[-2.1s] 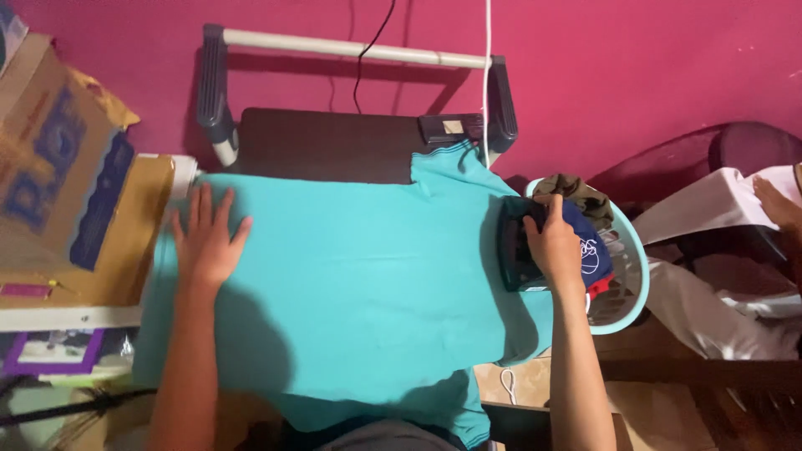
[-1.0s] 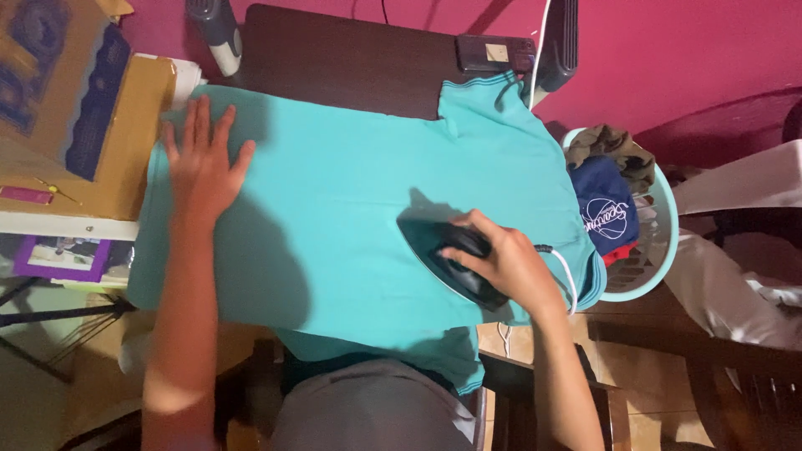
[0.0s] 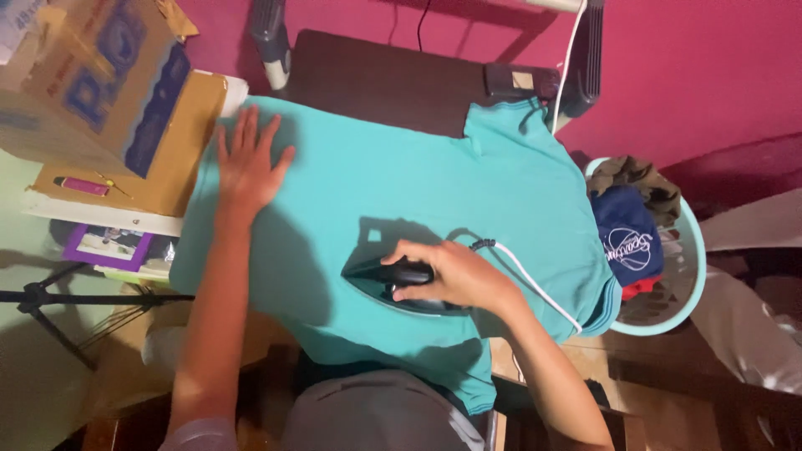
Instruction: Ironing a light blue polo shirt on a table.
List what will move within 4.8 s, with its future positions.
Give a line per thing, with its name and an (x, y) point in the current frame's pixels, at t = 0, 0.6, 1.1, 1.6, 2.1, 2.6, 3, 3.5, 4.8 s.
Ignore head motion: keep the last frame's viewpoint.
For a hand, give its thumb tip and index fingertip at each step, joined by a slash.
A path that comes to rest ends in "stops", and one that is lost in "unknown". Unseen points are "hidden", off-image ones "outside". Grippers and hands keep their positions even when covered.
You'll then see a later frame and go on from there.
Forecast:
black clothes iron: (405, 283) (451, 182) (443, 187) (369, 273) (424, 272) (457, 238) (540, 240) (484, 241) (466, 210)
left hand: (292, 149)/(277, 118) (321, 240)/(301, 207) (316, 239)/(297, 208) (272, 247)/(277, 215) (282, 244)/(279, 216) (279, 244)/(277, 215) (287, 171)/(273, 141) (262, 160)/(248, 129) (382, 170)/(376, 137)
right hand: (397, 305)/(396, 272) (440, 159)/(462, 135) (425, 165)/(451, 144) (352, 267)/(362, 243) (410, 261)/(420, 242) (456, 216)/(469, 194) (531, 216)/(543, 198) (468, 226)/(477, 205) (457, 176)/(482, 173)

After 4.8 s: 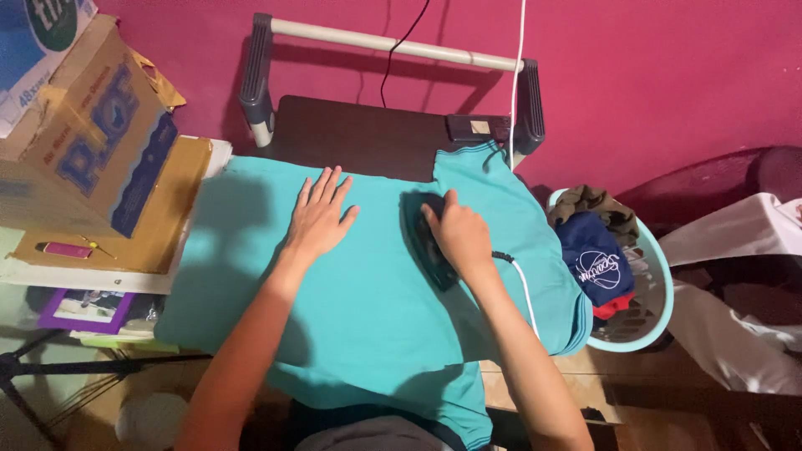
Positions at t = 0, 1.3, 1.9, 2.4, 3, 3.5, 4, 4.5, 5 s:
black clothes iron: (436, 239) (493, 254) (526, 243) (538, 223) (466, 272) (493, 255) (522, 275) (525, 268) (507, 261)
left hand: (357, 209)/(349, 180) (349, 204)/(351, 179) (351, 203)/(349, 178) (348, 203)/(350, 177) (350, 200)/(355, 185) (484, 270)/(496, 239) (542, 266)/(547, 251) (544, 260)/(549, 239) (522, 248)/(525, 226)
right hand: (424, 209)/(447, 205) (476, 248)/(488, 228) (513, 234)/(528, 222) (535, 202)/(549, 203) (501, 241)/(505, 236) (523, 253)/(519, 240) (527, 307)/(549, 306) (529, 307)/(546, 311) (534, 308)/(549, 311)

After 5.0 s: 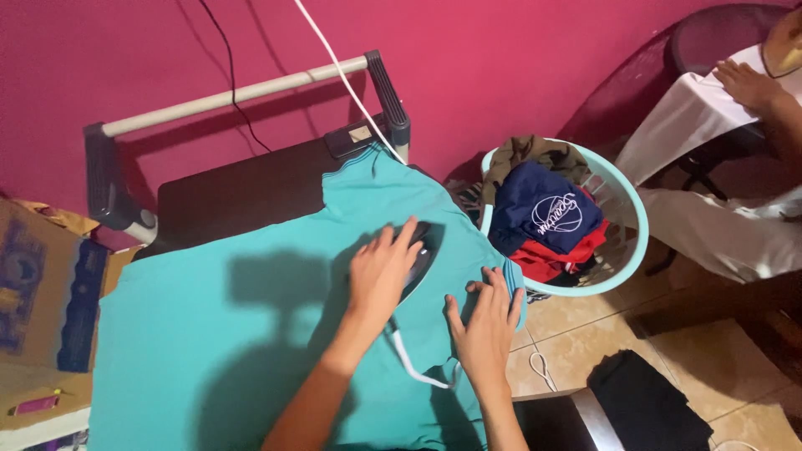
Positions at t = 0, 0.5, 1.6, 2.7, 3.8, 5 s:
black clothes iron: (406, 262) (409, 236) (397, 294) (401, 305) (300, 349) (251, 304)
left hand: (417, 243)/(409, 220) (428, 218)/(416, 197) (418, 281)/(423, 258) (420, 297)/(426, 277) (322, 339)/(324, 315) (259, 269)/(238, 266)
right hand: (451, 299)/(468, 295) (446, 299)/(467, 297) (474, 307)/(484, 293) (500, 309)/(518, 292) (412, 296)/(411, 268) (406, 297)/(409, 273)

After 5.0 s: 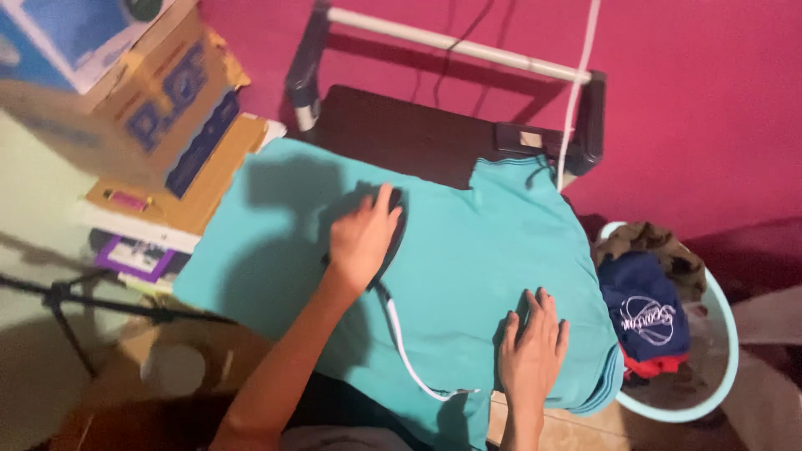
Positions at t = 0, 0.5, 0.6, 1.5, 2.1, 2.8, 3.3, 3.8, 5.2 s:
black clothes iron: (373, 238) (334, 240) (315, 225) (268, 221) (242, 252) (262, 269) (335, 238) (288, 316) (234, 292)
left hand: (396, 212)/(383, 199) (357, 210)/(342, 193) (338, 193)/(320, 173) (275, 186)/(259, 174) (250, 219)/(231, 209) (278, 237)/(263, 219) (359, 222)/(351, 204) (301, 309)/(303, 277) (245, 281)/(241, 244)

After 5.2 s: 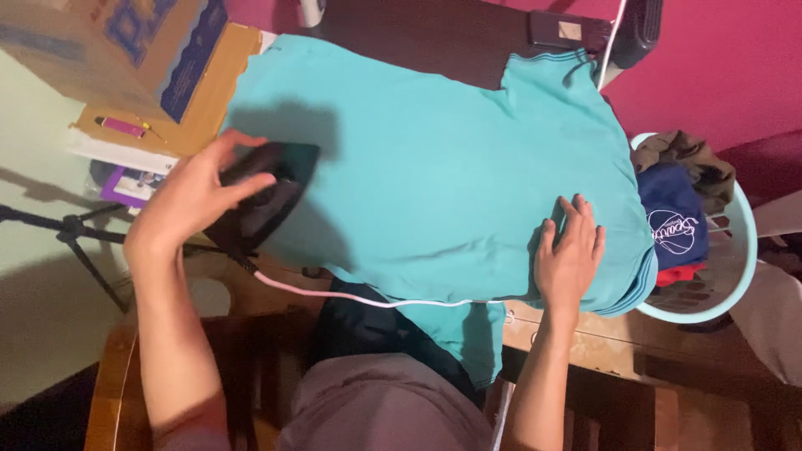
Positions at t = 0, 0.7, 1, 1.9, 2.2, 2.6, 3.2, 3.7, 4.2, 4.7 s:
black clothes iron: (263, 197) (377, 203) (466, 185) (442, 175) (387, 163) (314, 160) (487, 187) (525, 203) (475, 202) (417, 230)
light blue polo shirt: (426, 185) (426, 185) (426, 185) (426, 185) (418, 177) (415, 181) (404, 169) (412, 167) (412, 175) (412, 175)
left hand: (274, 183)/(264, 146) (399, 183)/(383, 151) (498, 164)/(485, 142) (238, 166)/(222, 141) (210, 160)/(218, 172) (208, 157)/(217, 173) (214, 162)/(213, 170) (207, 159)/(206, 169) (288, 150)/(279, 121) (287, 149)/(278, 122)
right hand: (549, 224)/(561, 203) (543, 225)/(559, 206) (545, 225)/(568, 203) (453, 174)/(449, 128) (372, 142)/(398, 124) (295, 146)/(311, 125) (489, 180)/(505, 157) (530, 198)/(547, 172) (467, 197)/(490, 180) (407, 238)/(417, 211)

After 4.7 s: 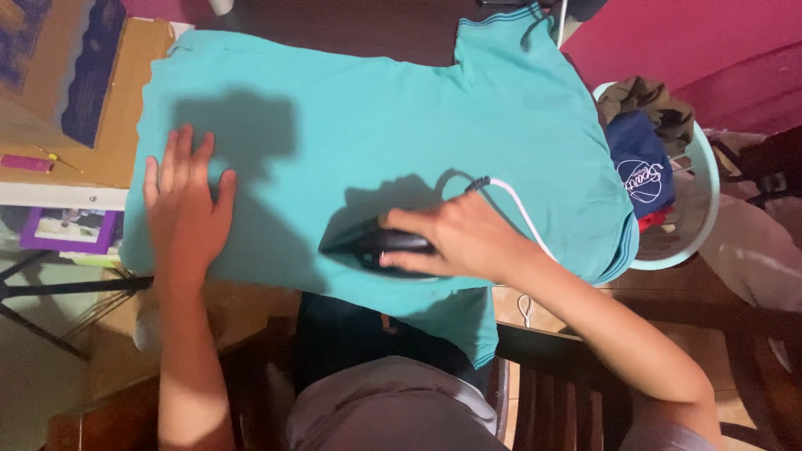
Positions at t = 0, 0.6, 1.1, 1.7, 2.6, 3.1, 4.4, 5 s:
black clothes iron: (393, 247) (392, 256) (302, 269) (233, 261) (253, 222) (438, 139) (566, 146) (567, 167)
light blue polo shirt: (378, 173) (378, 173) (378, 173) (378, 173) (378, 173) (378, 173) (378, 173) (396, 196)
left hand: (227, 173)/(210, 141) (232, 171)/(209, 138) (99, 187)/(117, 162) (122, 251)/(116, 233) (152, 246)/(161, 226) (148, 255)/(137, 231) (371, 170)/(359, 131) (373, 175)/(358, 133)
right hand: (384, 258)/(390, 225) (391, 265)/(400, 242) (282, 270)/(301, 241) (207, 257)/(226, 225) (237, 220)/(242, 181) (422, 125)/(447, 99) (564, 136)/(577, 96) (572, 156)/(573, 117)

